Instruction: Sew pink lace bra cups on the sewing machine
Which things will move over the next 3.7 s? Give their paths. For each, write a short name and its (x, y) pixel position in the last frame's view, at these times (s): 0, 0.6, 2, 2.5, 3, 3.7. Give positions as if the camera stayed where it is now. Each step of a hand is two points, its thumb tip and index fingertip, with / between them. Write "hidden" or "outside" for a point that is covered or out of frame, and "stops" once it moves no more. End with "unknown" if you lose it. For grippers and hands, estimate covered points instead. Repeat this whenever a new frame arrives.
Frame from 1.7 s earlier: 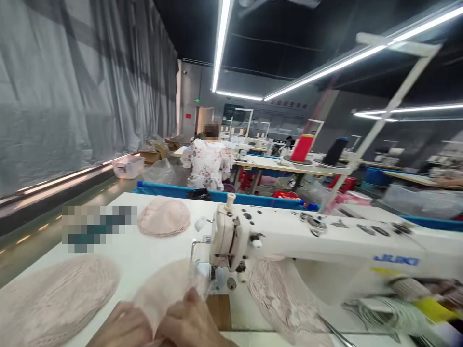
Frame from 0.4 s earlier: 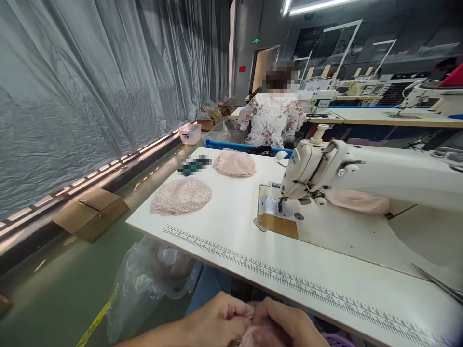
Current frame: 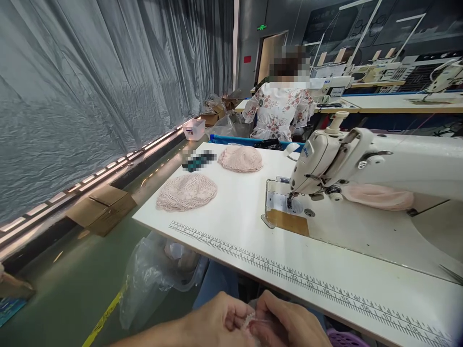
pink lace bra cup with mesh lining: (252, 330) (255, 344) (243, 341) outside outside (230, 336)
left hand: outside outside outside/(240, 345) outside outside/(230, 339) (206, 316)/(204, 322)

